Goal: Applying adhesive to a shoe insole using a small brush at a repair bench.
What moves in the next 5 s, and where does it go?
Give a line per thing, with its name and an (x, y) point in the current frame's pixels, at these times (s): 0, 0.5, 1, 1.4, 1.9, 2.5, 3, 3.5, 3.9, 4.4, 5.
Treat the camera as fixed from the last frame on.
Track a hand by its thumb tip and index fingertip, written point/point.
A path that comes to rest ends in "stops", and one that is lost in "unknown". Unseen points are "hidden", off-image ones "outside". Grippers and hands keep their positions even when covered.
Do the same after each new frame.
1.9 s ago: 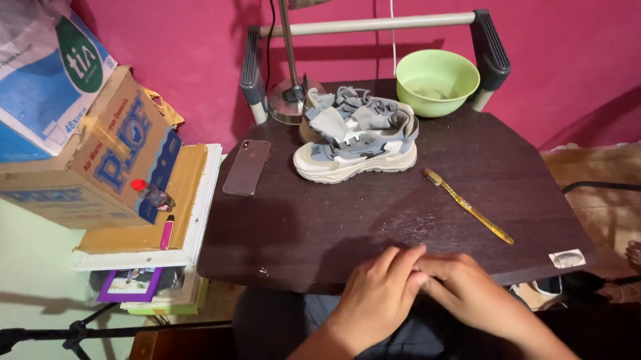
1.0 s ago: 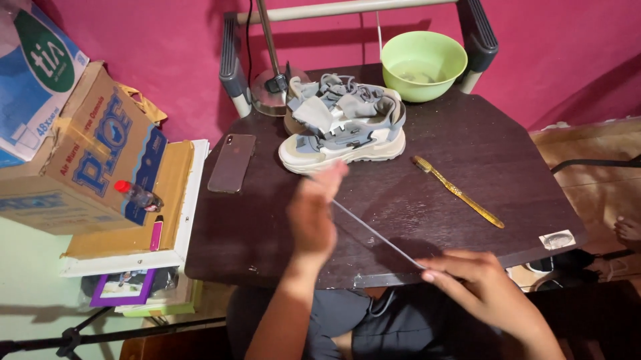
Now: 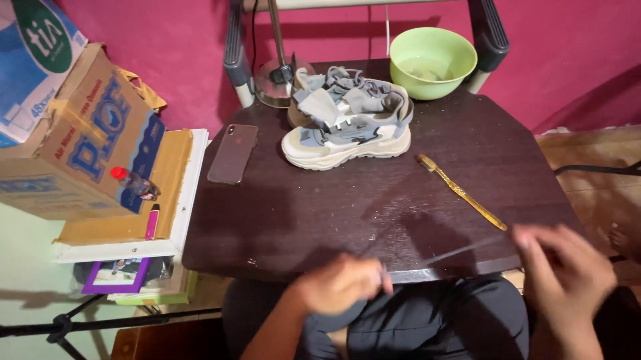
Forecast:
gray shoelace: (431, 261) (355, 265) (345, 233) (366, 243) (368, 276) (386, 260) (400, 259) (405, 235) (381, 223) (292, 224) (200, 225)
left hand: (374, 285)/(384, 294) (324, 249)/(344, 245) (307, 206)/(321, 197) (338, 236)/(339, 265) (341, 275)/(340, 301) (372, 249)/(362, 277) (414, 268)/(397, 285) (396, 231)/(397, 215) (362, 210)/(365, 190) (299, 232)/(304, 218) (344, 156)/(310, 123)
right hand: (522, 231)/(520, 232) (409, 291)/(402, 288) (395, 280)/(387, 274) (416, 266)/(410, 264) (417, 257)/(407, 253) (390, 274)/(380, 219) (410, 263)/(396, 257) (415, 231)/(404, 225) (420, 222)/(419, 195) (441, 226)/(434, 207) (450, 217)/(446, 204)

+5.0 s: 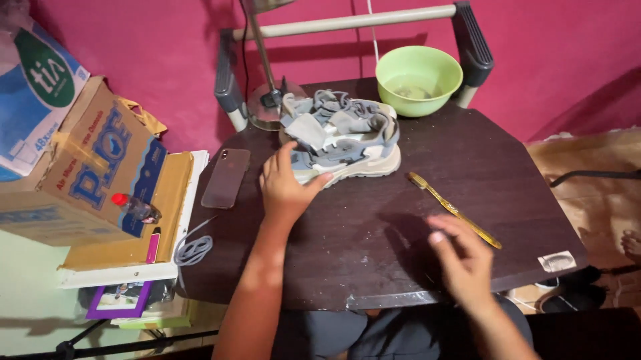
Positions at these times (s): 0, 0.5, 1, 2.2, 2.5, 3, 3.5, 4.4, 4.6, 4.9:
unlaced gray and cream sneaker: (345, 155) (344, 168) (352, 173) (352, 168) (351, 167) (342, 165) stops
white insole: hidden hidden hidden (365, 139) (421, 106) (362, 241) (358, 239) (361, 243) stops
yellow toothbrush: (453, 210) (453, 210) (453, 210) (453, 210) (453, 210) (453, 210) (453, 210) (494, 167) (450, 85) (423, 73)
left hand: (330, 176)/(295, 146) (321, 192)/(295, 166) (325, 196)/(303, 164) (322, 189)/(299, 159) (321, 189)/(299, 159) (311, 209)/(313, 190) (322, 243)/(314, 231) (308, 264)/(313, 253) (308, 266)/(313, 259) (312, 272)/(314, 262)
right hand: (436, 235)/(431, 222) (353, 147)/(349, 152) (370, 168)/(361, 154) (361, 137)/(343, 121) (430, 97)/(417, 74) (388, 235)/(380, 214) (390, 262)/(377, 244) (515, 181)/(518, 187) (470, 91)/(478, 105) (434, 68)/(438, 69)

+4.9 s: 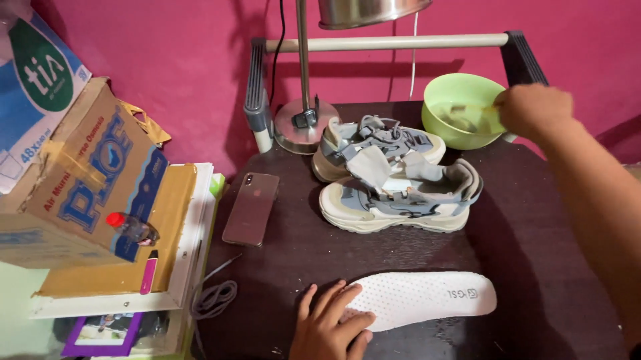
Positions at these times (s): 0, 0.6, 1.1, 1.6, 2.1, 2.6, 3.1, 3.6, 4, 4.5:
white insole: (416, 297) (416, 297) (428, 292) (421, 289) (412, 295) (411, 295) (411, 292) (416, 284) stops
yellow toothbrush: (491, 108) (556, 151) (464, 350) (484, 343) outside (487, 356) (505, 352) (502, 350) (476, 353) outside
left hand: (368, 335)/(371, 323) (387, 355)/(384, 319) (423, 348)/(422, 328) (409, 348)/(407, 338) outside/(401, 350) outside/(399, 351) outside/(400, 351) (400, 336)/(391, 333) (401, 342)/(395, 321) (399, 336)/(394, 315)
right hand: (500, 102)/(500, 103) (563, 172)/(564, 150) outside/(468, 346) outside outside outside/(490, 359) outside/(504, 348) outside/(505, 347) outside outside

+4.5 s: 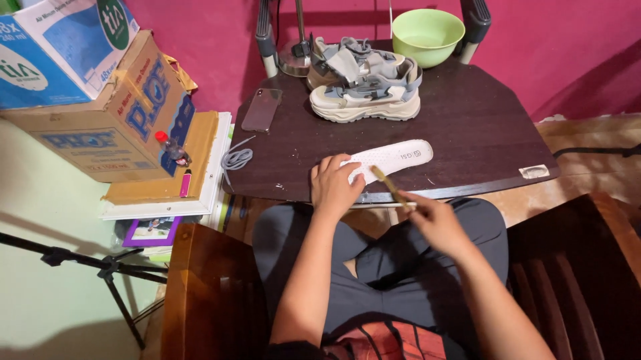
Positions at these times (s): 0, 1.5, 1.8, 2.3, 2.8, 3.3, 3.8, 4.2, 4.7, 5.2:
white insole: (381, 161) (380, 161) (380, 161) (380, 160) (380, 160) (380, 161) (380, 162) (381, 160) (381, 160) (368, 165)
yellow toothbrush: (398, 196) (400, 194) (426, 174) (405, 188) (440, 172) (422, 175) (400, 182) (418, 173) (434, 180) (424, 188)
left hand: (360, 177)/(358, 167) (360, 177)/(359, 168) (360, 177)/(358, 168) (360, 177)/(359, 168) (360, 177)/(359, 168) (361, 176)/(360, 168) (360, 176)/(360, 167) (360, 176)/(360, 168) (366, 173)/(365, 165) (396, 172)/(390, 159)
right hand: (409, 215)/(399, 194) (407, 214)/(401, 193) (431, 193)/(424, 170) (411, 202)/(401, 181) (441, 184)/(438, 166) (433, 193)/(425, 168) (406, 198)/(396, 180) (421, 184)/(415, 170) (437, 198)/(431, 177) (431, 208)/(425, 189)

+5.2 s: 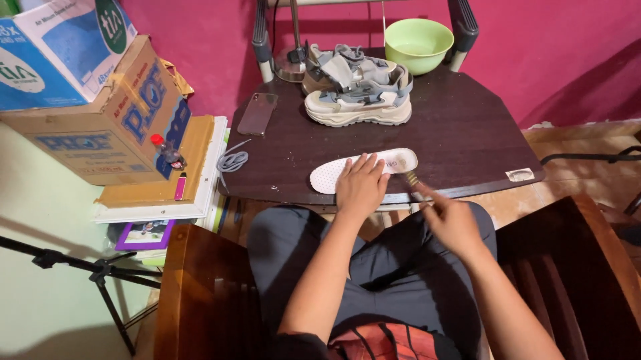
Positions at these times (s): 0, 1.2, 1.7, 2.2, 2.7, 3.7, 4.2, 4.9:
yellow toothbrush: (417, 189) (411, 186) (424, 177) (405, 191) (433, 183) (406, 183) (422, 172) (425, 182)
right hand: (423, 208)/(418, 190) (418, 205)/(412, 184) (425, 188)/(421, 168) (413, 206)/(403, 185) (435, 201)/(430, 180) (410, 194)/(404, 175) (425, 184)/(419, 167) (429, 197)/(423, 177)

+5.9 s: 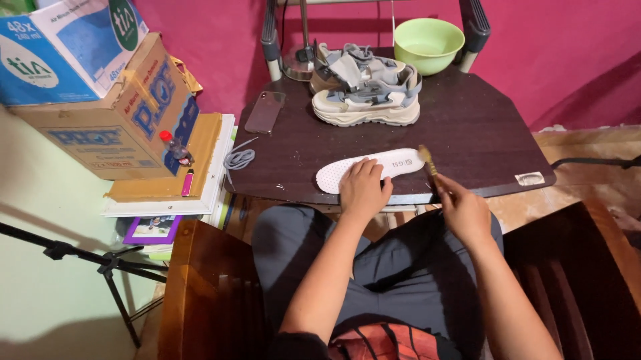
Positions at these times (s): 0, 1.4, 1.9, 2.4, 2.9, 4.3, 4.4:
yellow toothbrush: (437, 179) (424, 176) (419, 177) (414, 173) (419, 174) (432, 185) (426, 183)
right hand: (441, 193)/(436, 178) (433, 193)/(427, 175) (423, 188)/(417, 173) (420, 186)/(415, 174) (420, 179)/(418, 171) (441, 199)/(431, 183) (435, 202)/(428, 188)

